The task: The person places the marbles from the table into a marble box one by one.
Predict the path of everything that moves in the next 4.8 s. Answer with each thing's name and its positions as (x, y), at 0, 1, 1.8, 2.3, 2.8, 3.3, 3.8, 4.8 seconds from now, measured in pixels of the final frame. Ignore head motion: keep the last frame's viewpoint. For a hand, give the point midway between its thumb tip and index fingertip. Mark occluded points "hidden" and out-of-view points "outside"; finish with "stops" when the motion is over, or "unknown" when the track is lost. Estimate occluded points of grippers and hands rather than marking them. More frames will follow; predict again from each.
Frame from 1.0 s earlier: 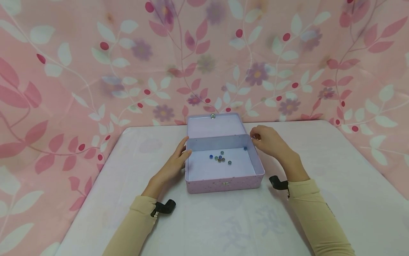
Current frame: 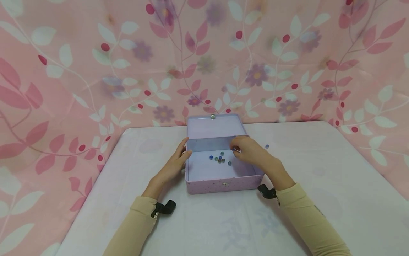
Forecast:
blue glass marble: (234, 150) (230, 159) stops
right hand: (231, 152) (230, 164) (228, 157) (238, 145) (247, 137) (254, 138) (254, 146) (263, 144)

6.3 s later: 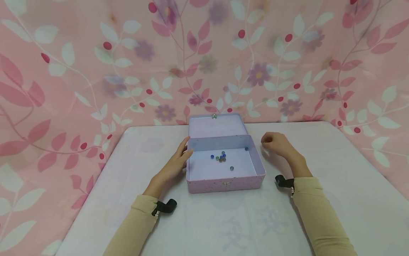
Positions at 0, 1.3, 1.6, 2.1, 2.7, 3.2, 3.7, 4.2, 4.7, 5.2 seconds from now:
green glass marble: hidden (250, 138) (243, 141) (234, 150) (232, 159) (233, 161) (226, 162) stops
right hand: (262, 144) (249, 138) (241, 142) (233, 152) (231, 162) (232, 164) (235, 150) (250, 137) (260, 135) (268, 136)

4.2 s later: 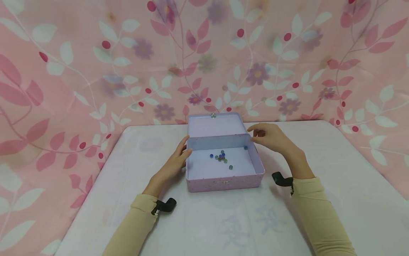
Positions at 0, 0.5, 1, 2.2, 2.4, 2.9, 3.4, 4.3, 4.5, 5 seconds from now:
blue glass marble: hidden hidden hidden (278, 144) (278, 144) (275, 142) (271, 134) (244, 143) (239, 149) (235, 156)
right hand: (249, 136) (259, 134) (267, 135) (277, 145) (277, 146) (274, 143) (269, 135) (243, 145) (237, 151) (234, 160)

